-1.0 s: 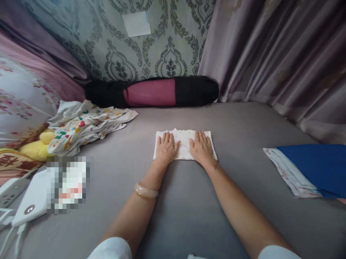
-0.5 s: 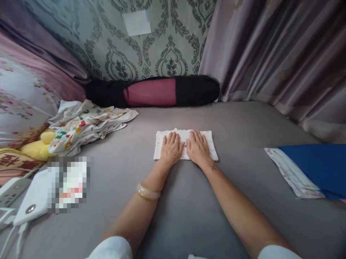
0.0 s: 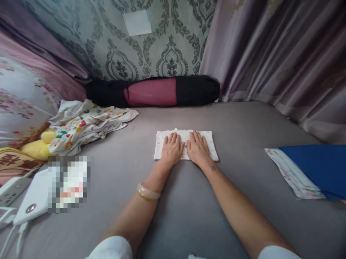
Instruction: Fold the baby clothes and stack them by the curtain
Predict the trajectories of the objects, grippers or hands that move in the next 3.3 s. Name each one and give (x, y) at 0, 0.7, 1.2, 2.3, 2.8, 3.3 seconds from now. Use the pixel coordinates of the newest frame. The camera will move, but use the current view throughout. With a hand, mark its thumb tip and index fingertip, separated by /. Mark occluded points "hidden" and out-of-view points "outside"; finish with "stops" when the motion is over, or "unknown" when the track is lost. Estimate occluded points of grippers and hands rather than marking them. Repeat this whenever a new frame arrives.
left hand: (184, 143)/(180, 135) (181, 143)/(183, 137) (166, 137)/(166, 134) (157, 136)/(159, 133) (152, 133)/(155, 131) (151, 133)/(154, 131)
right hand: (188, 141)/(190, 133) (184, 143)/(184, 135) (176, 144)/(179, 135) (168, 143)/(172, 134) unknown

